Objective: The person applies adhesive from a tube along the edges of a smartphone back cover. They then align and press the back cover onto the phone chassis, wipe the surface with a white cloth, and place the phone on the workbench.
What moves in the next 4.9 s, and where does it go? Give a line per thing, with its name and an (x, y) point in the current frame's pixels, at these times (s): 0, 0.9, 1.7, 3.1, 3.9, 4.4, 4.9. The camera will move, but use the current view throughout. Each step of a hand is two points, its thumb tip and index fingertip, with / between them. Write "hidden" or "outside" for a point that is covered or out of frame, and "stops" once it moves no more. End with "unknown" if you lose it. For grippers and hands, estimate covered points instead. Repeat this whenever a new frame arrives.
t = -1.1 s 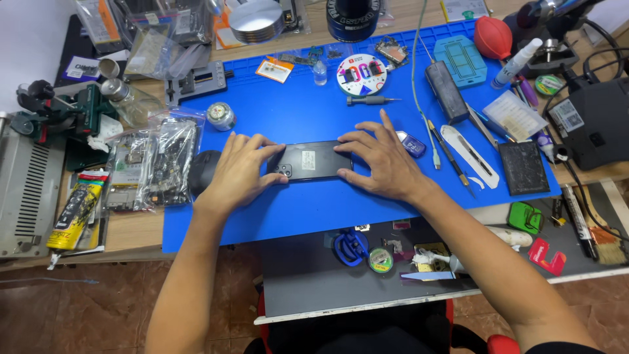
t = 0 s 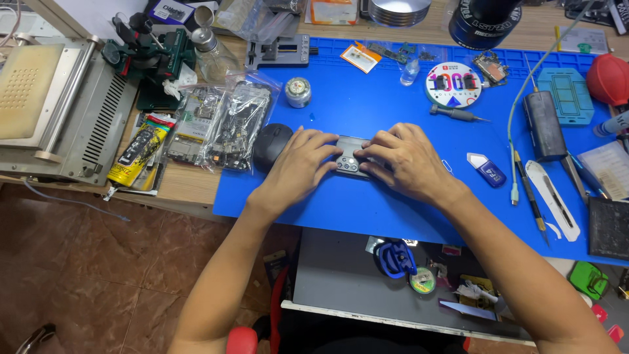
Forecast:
white tissue cloth: hidden hidden hidden (413, 146) (422, 157) (458, 163) (468, 157)
left hand: (337, 166)/(338, 153) (349, 171)/(349, 155) (354, 172)/(353, 154) (356, 166)/(357, 156) (408, 161)/(410, 130) (407, 98)/(394, 68) (405, 81)/(397, 64)
right hand: (361, 165)/(365, 156) (361, 165)/(366, 154) (371, 124)/(367, 102) (474, 124)/(474, 117) (435, 171)/(425, 161) (475, 161)/(462, 145) (468, 153)/(470, 144)

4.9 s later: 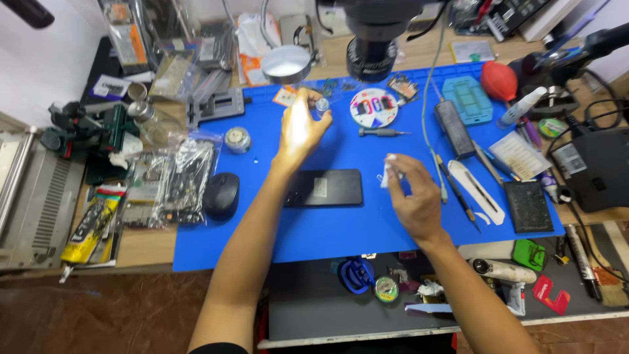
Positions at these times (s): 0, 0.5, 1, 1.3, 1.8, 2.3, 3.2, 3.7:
white tissue cloth: (388, 172) (373, 175) (363, 176) (366, 174) (383, 178) (379, 177) (348, 179) (335, 179)
small clear needle-tip bottle: (322, 106) (318, 170) (332, 169) (331, 163) (331, 169) (330, 172) (326, 209) (319, 209)
left hand: (330, 113)/(320, 100) (323, 175)/(328, 156) (332, 166)/(343, 153) (327, 165)/(337, 150) (326, 177)/(332, 164) (326, 177)/(332, 166) (333, 219)/(328, 200) (329, 217)/(321, 198)
right hand: (388, 169)/(387, 161) (370, 170)/(371, 156) (365, 176)/(359, 160) (373, 174)/(370, 158) (389, 172)/(387, 158) (385, 171)/(379, 161) (342, 175)/(340, 169) (326, 177)/(328, 173)

